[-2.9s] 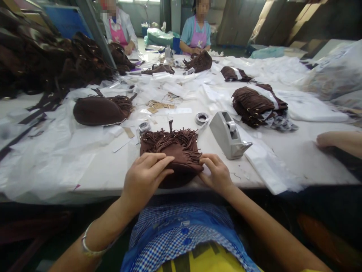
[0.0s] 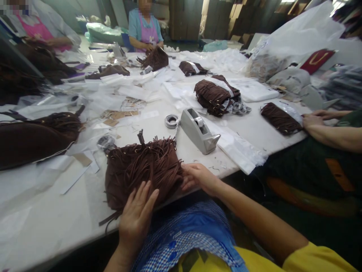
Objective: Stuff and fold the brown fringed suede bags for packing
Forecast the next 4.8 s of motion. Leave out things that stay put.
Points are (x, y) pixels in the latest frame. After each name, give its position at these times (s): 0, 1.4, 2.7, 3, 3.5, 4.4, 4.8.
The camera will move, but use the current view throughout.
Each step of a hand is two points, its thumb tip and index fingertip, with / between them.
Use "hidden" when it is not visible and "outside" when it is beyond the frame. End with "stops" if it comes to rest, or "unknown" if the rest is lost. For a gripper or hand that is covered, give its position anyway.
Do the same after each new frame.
brown fringed suede bag: (144, 172) (144, 172) (155, 170) (153, 175) (153, 174) (149, 176) (143, 182)
left hand: (148, 204)/(158, 192) (149, 207)/(164, 189) (120, 199)/(127, 194) (112, 219)/(117, 214) (112, 227)/(105, 206) (101, 241)/(102, 236) (126, 225)/(129, 215)
right hand: (180, 167)/(179, 176) (179, 165)/(173, 163) (135, 188)/(123, 181) (134, 188)/(123, 182) (132, 186)/(124, 182) (133, 185)/(126, 182) (167, 152)/(157, 148)

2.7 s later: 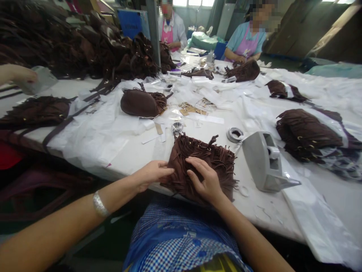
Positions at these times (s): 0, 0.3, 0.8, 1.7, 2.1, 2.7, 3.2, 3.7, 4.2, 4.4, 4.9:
brown fringed suede bag: (201, 168) (196, 171) (196, 169) (194, 169) (191, 171) (192, 173) (192, 173) (192, 173) (196, 171) (195, 173) (192, 173)
left hand: (178, 171)/(179, 171) (164, 180)/(167, 179) (164, 185)/(165, 168) (159, 189)/(160, 186) (176, 192)/(179, 187) (163, 170)/(164, 162) (159, 155)/(160, 148) (158, 148)/(159, 141) (198, 153)/(207, 150) (192, 158)/(203, 155) (195, 154)/(196, 152)
right hand: (191, 172)/(187, 161) (189, 171)/(184, 161) (189, 168)/(184, 161) (189, 168)/(184, 162) (233, 162)/(224, 153) (226, 164)/(220, 155) (223, 162)/(219, 153) (219, 163)/(217, 154) (189, 181)/(184, 180) (192, 181)/(188, 182) (204, 159)/(206, 155)

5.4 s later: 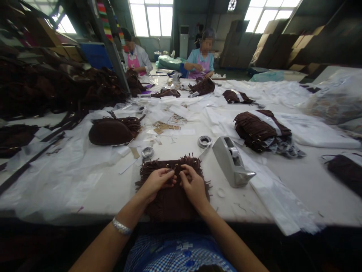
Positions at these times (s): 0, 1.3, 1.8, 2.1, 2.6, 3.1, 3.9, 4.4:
brown fringed suede bag: (173, 190) (169, 194) (173, 181) (173, 184) (173, 190) (169, 188) stops
small white tissue paper sheet: hidden hidden hidden hidden (182, 150) (182, 180) (171, 186) (171, 187)
left hand: (176, 171)/(176, 174) (178, 179)/(179, 177) (176, 179)/(182, 180) unknown
right hand: (181, 172)/(180, 168) (188, 163)/(184, 158) (164, 117)/(164, 114) (156, 111)/(158, 109) (188, 144)/(186, 139) (183, 177)/(181, 177) (175, 178)/(174, 177) (180, 176)/(174, 179)

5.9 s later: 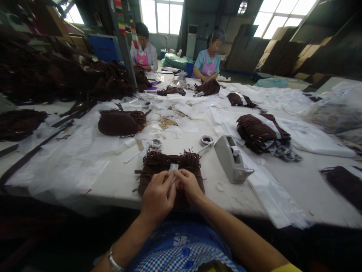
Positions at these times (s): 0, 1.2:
left hand: (173, 184)/(176, 172) (174, 177)/(166, 169)
right hand: (175, 169)/(175, 176) (220, 171)/(217, 164)

